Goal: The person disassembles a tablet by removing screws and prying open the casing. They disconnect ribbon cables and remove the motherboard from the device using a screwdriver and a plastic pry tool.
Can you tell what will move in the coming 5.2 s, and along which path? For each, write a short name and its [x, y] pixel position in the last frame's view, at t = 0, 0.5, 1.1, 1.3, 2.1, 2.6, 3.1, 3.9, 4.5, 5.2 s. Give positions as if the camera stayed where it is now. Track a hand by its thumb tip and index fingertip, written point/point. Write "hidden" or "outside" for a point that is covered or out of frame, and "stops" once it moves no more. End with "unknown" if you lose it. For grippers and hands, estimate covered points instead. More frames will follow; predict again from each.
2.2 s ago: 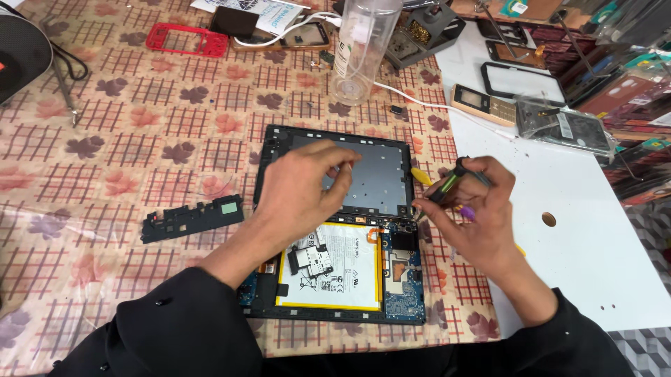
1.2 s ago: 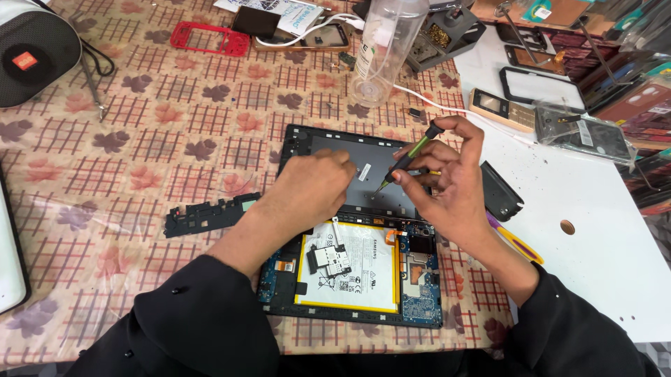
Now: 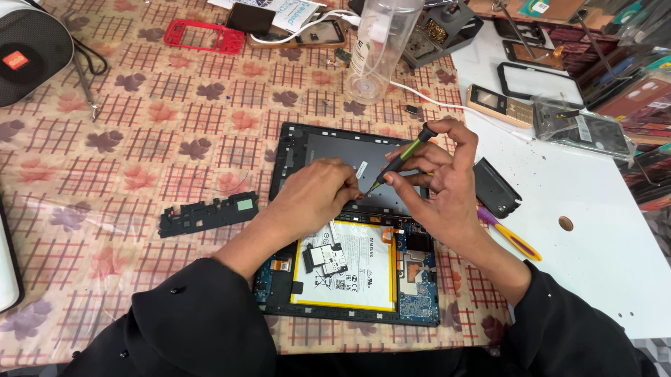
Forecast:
black and green precision screwdriver: [402, 158] [394, 164] [395, 166] [400, 165] [476, 257] [447, 231] [442, 233] [443, 216] stops
left hand: [353, 192]/[346, 192] [353, 182]/[349, 180] [356, 183]/[351, 182] [357, 186]/[352, 183] [394, 258]/[410, 251] [374, 238]/[385, 236] [378, 240]/[389, 236] [379, 244]/[385, 246] [375, 252]/[378, 250] [384, 245]/[393, 244]
right hand: [392, 176]/[430, 128] [387, 181]/[425, 135] [388, 184]/[425, 137] [390, 184]/[429, 136] [464, 272]/[532, 240] [443, 247]/[494, 224] [441, 248]/[488, 222] [439, 233]/[487, 187] stops

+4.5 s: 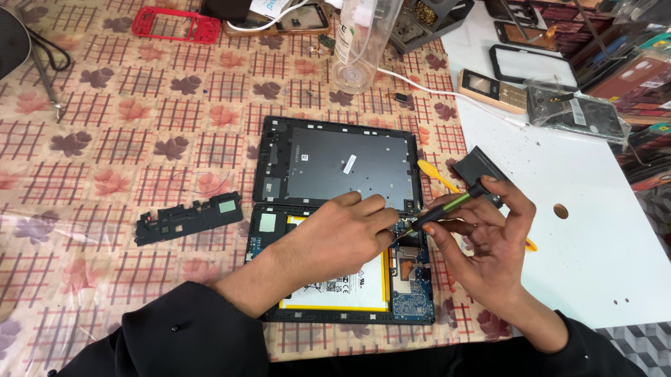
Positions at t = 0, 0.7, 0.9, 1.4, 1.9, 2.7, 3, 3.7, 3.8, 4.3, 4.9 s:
black and green precision screwdriver: [439, 213] [438, 210] [442, 211] [445, 212] [442, 211] [444, 213] [445, 213] [442, 214] [456, 210] [443, 215] [429, 212]
left hand: [368, 246]/[372, 244] [377, 239]/[387, 238] [371, 245]/[379, 242] [371, 241]/[374, 237] [372, 241]/[380, 237] [371, 246]/[377, 240] [368, 245]/[374, 243] [372, 254]/[369, 251] [373, 255]/[372, 252] [373, 242]/[381, 240] [369, 215]/[378, 212]
right hand: [436, 228]/[488, 182] [434, 225]/[485, 179] [440, 225]/[491, 179] [443, 225]/[496, 182] [440, 224]/[490, 180] [442, 227]/[496, 184] [443, 229]/[498, 185] [441, 229]/[496, 185] [449, 224]/[508, 183] [441, 232]/[494, 191] [416, 230]/[459, 191]

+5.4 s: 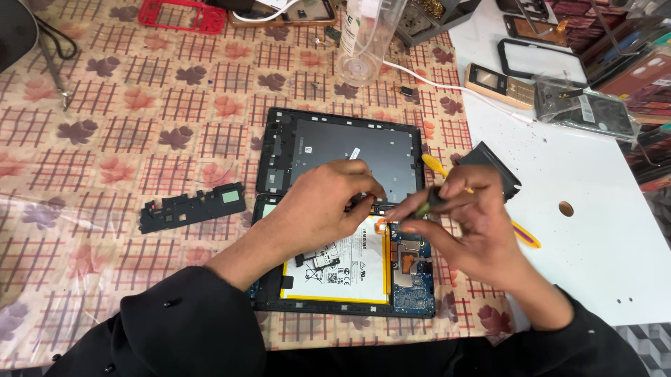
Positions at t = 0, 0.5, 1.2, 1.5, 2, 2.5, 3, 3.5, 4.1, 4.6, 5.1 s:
black and green precision screwdriver: [426, 207] [425, 205] [431, 206] [435, 202] [426, 192] [440, 179] [462, 175] [456, 182] [454, 186] [457, 189] [444, 195]
left hand: [368, 204]/[376, 200] [322, 156]/[332, 149] [276, 161]/[290, 158] [330, 172]/[340, 167] [347, 190]/[351, 191] [356, 185]/[351, 179] [382, 216]/[374, 212] [387, 225]/[392, 202] [386, 227]/[392, 208] [386, 229]/[392, 211] [381, 240]/[394, 215]
right hand: [414, 228]/[444, 198] [405, 212]/[443, 191] [408, 207]/[461, 172] [407, 209]/[470, 171] [415, 210]/[458, 160] [422, 195]/[473, 144] [444, 184]/[514, 141] [438, 191]/[507, 156] [434, 199]/[504, 158] [438, 199]/[512, 160] [422, 212]/[488, 168]

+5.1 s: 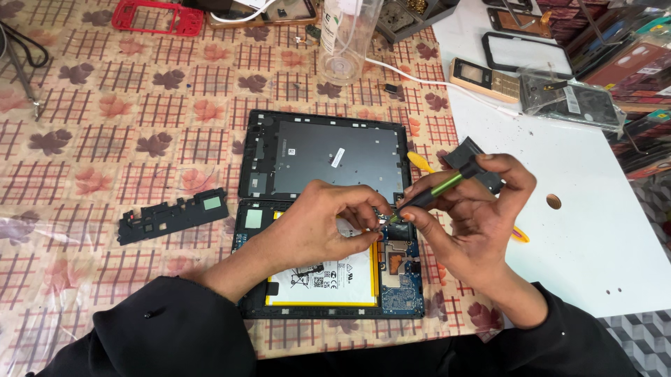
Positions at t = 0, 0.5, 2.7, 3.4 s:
black and green precision screwdriver: [433, 193] [442, 216] [406, 252] [396, 259]
left hand: [373, 240]/[384, 214] [378, 255]/[391, 225] [314, 286]/[303, 277] [357, 248]/[370, 200]
right hand: [412, 210]/[475, 164] [425, 234]/[487, 186] [404, 269]/[425, 243] [394, 281]/[414, 257]

